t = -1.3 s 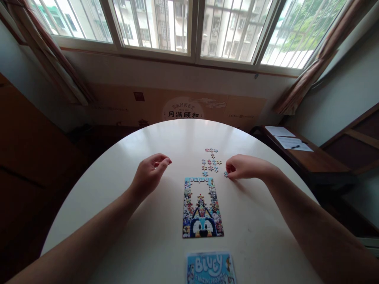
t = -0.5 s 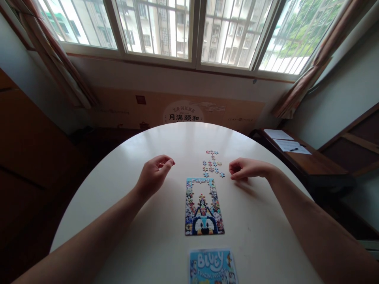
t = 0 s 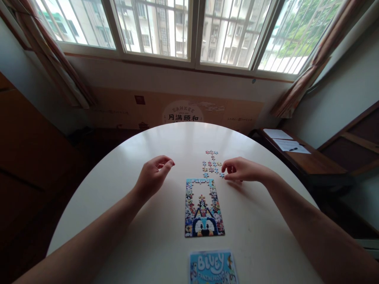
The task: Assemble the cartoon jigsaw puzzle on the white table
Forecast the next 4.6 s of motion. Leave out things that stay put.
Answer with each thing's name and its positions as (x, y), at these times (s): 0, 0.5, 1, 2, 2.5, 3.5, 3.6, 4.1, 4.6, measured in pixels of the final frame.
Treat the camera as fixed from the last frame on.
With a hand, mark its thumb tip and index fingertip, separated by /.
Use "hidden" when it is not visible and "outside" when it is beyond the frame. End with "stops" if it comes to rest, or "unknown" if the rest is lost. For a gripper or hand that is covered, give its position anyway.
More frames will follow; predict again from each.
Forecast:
light blue jigsaw piece: (222, 175) (222, 177) (227, 176) (195, 182) (199, 195) (205, 185) stops
left hand: (172, 162)/(174, 167) (173, 163)/(174, 167) (177, 166)/(178, 170) (195, 182)/(193, 185) (202, 200)/(198, 202) (200, 211)/(201, 184) stops
right hand: (226, 179)/(224, 176) (226, 181)/(224, 179) (228, 181)/(231, 178) (194, 191)/(200, 187) (210, 209)/(199, 209) (208, 187)/(206, 187) (207, 188)/(205, 188) (210, 185)/(205, 186) (213, 182)/(208, 181)

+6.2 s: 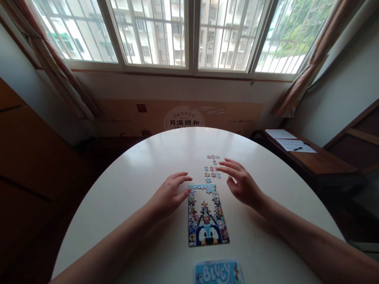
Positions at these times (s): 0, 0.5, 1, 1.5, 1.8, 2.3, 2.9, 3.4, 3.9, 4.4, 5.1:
blue and white jigsaw piece: (219, 176) (219, 176) (219, 176) (219, 176) (219, 176) (222, 182) (222, 184) (224, 185) (224, 189) stops
right hand: (231, 178)/(216, 170) (234, 172)/(225, 160) (228, 172)/(223, 160) (232, 168)/(225, 162) (224, 175)/(219, 172) (222, 184)/(224, 185) (225, 185)/(224, 185) (227, 186)/(224, 184) (230, 191)/(229, 192) (226, 190)/(223, 186) (228, 191)/(226, 193)

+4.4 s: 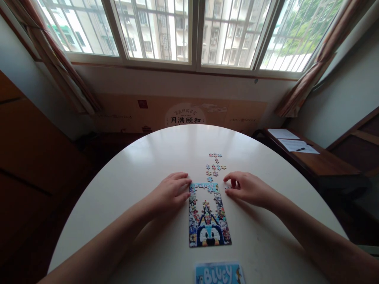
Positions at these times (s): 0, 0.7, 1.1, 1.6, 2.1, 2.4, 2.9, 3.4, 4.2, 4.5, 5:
blue and white jigsaw piece: (226, 186) (227, 189) (228, 191) (208, 194) (207, 193) (207, 192) (206, 193) (203, 191) stops
left hand: (190, 193)/(193, 183) (189, 194)/(193, 183) (188, 194)/(193, 183) (203, 197)/(206, 193) (204, 194)/(205, 196) (201, 191)/(202, 193) (202, 194)/(203, 195) (196, 189)/(202, 187) (196, 190)/(202, 189) (196, 190)/(202, 189) (197, 193)/(205, 190)
right hand: (228, 189)/(225, 185) (229, 190)/(228, 192) (231, 193)/(229, 194) (210, 196)/(211, 196) (215, 190)/(209, 185) (215, 194)/(212, 192) (212, 196)/(208, 199) (210, 192)/(205, 194) stops

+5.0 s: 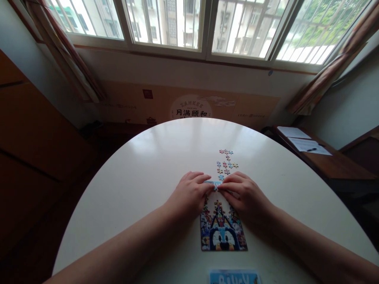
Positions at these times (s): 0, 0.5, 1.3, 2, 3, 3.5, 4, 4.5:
left hand: (208, 191)/(217, 188) (208, 192)/(217, 189) (202, 192)/(213, 186) (199, 189)/(211, 188) (187, 168)/(192, 167) stops
right hand: (222, 190)/(217, 190) (230, 188)/(220, 187) (228, 191)/(218, 188) (230, 194)/(219, 190) (246, 167)/(241, 156) (241, 164)/(235, 156) (236, 152)/(232, 148) (230, 156)/(231, 152)

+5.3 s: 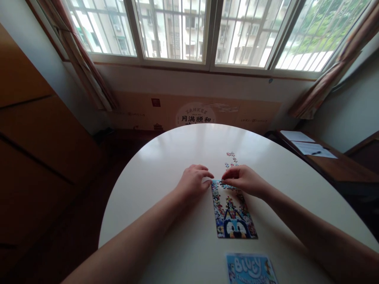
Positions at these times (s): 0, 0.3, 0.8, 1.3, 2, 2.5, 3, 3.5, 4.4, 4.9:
left hand: (211, 181)/(214, 179) (212, 183)/(216, 182) (212, 183)/(216, 182) (212, 183)/(215, 182) (208, 181)/(214, 177) (218, 189)/(223, 184) (226, 195)/(228, 182) (229, 193)/(227, 181) (231, 201)/(231, 188) (225, 192)/(220, 195)
right hand: (223, 184)/(221, 184) (222, 184)/(219, 185) (223, 190)/(217, 187) (222, 189)/(219, 190) (262, 150)/(257, 148) (265, 155)/(259, 153) (262, 159)/(255, 153) (259, 161)/(247, 162) (239, 187)/(229, 192) unknown

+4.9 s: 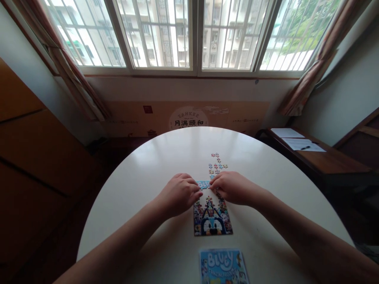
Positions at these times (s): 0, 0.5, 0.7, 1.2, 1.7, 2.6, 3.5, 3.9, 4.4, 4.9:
blue multicolored jigsaw piece: (220, 166) (220, 166) (220, 166) (220, 166) (220, 166) (220, 166) (228, 177) (228, 180) (230, 184) (231, 185)
left hand: (203, 194)/(201, 197) (199, 190)/(200, 190) (195, 182)/(197, 175) (187, 177)/(188, 170) (190, 176)/(188, 171) (187, 168)/(187, 170) (187, 170)/(189, 171) (189, 172)/(189, 173) stops

